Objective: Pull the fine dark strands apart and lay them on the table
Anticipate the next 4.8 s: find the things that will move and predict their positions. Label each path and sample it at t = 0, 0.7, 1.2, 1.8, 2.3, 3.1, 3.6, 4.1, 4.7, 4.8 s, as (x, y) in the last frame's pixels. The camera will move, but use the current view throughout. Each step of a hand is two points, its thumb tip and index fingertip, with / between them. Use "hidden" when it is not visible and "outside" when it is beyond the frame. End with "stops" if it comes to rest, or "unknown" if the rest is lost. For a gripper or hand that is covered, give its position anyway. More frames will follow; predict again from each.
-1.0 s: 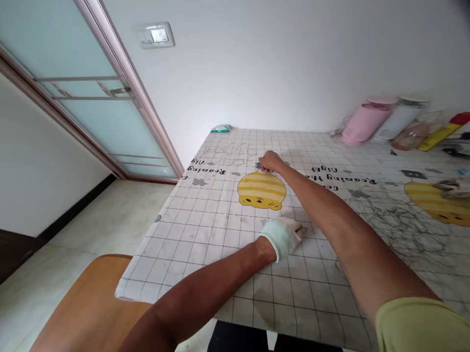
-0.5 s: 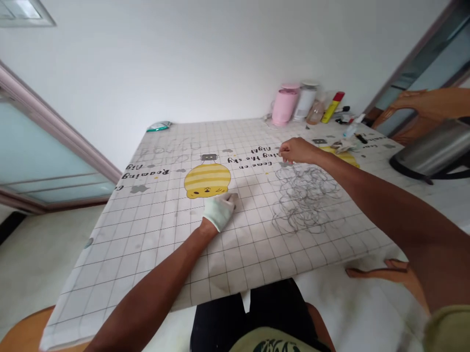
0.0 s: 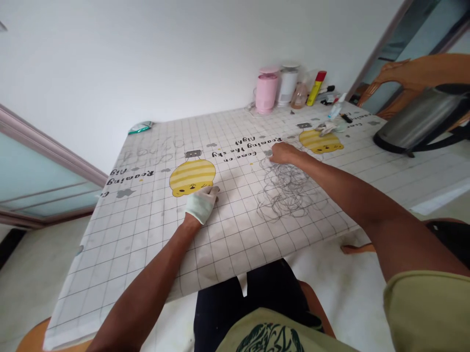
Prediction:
fine dark strand: (270, 159) (279, 144) (236, 158) (229, 171) (230, 171) (231, 175) (233, 178) (243, 195) (241, 203) (243, 205)
left hand: (216, 187)/(219, 197) (217, 189)/(220, 197) (229, 166)/(231, 163) (226, 175)/(231, 173) (223, 173)/(228, 173) (226, 173)/(231, 175) (228, 179)/(232, 184) (242, 198)/(243, 200) (247, 208)/(239, 210) (249, 214)/(240, 216)
right hand: (272, 160)/(274, 156) (280, 142)/(281, 143) (244, 156)/(244, 156) (233, 173)/(232, 176) (234, 172)/(234, 174) (233, 176)/(235, 185) (237, 171)/(231, 165) (243, 169)/(240, 183) (243, 196)/(243, 203) (243, 200)/(245, 207)

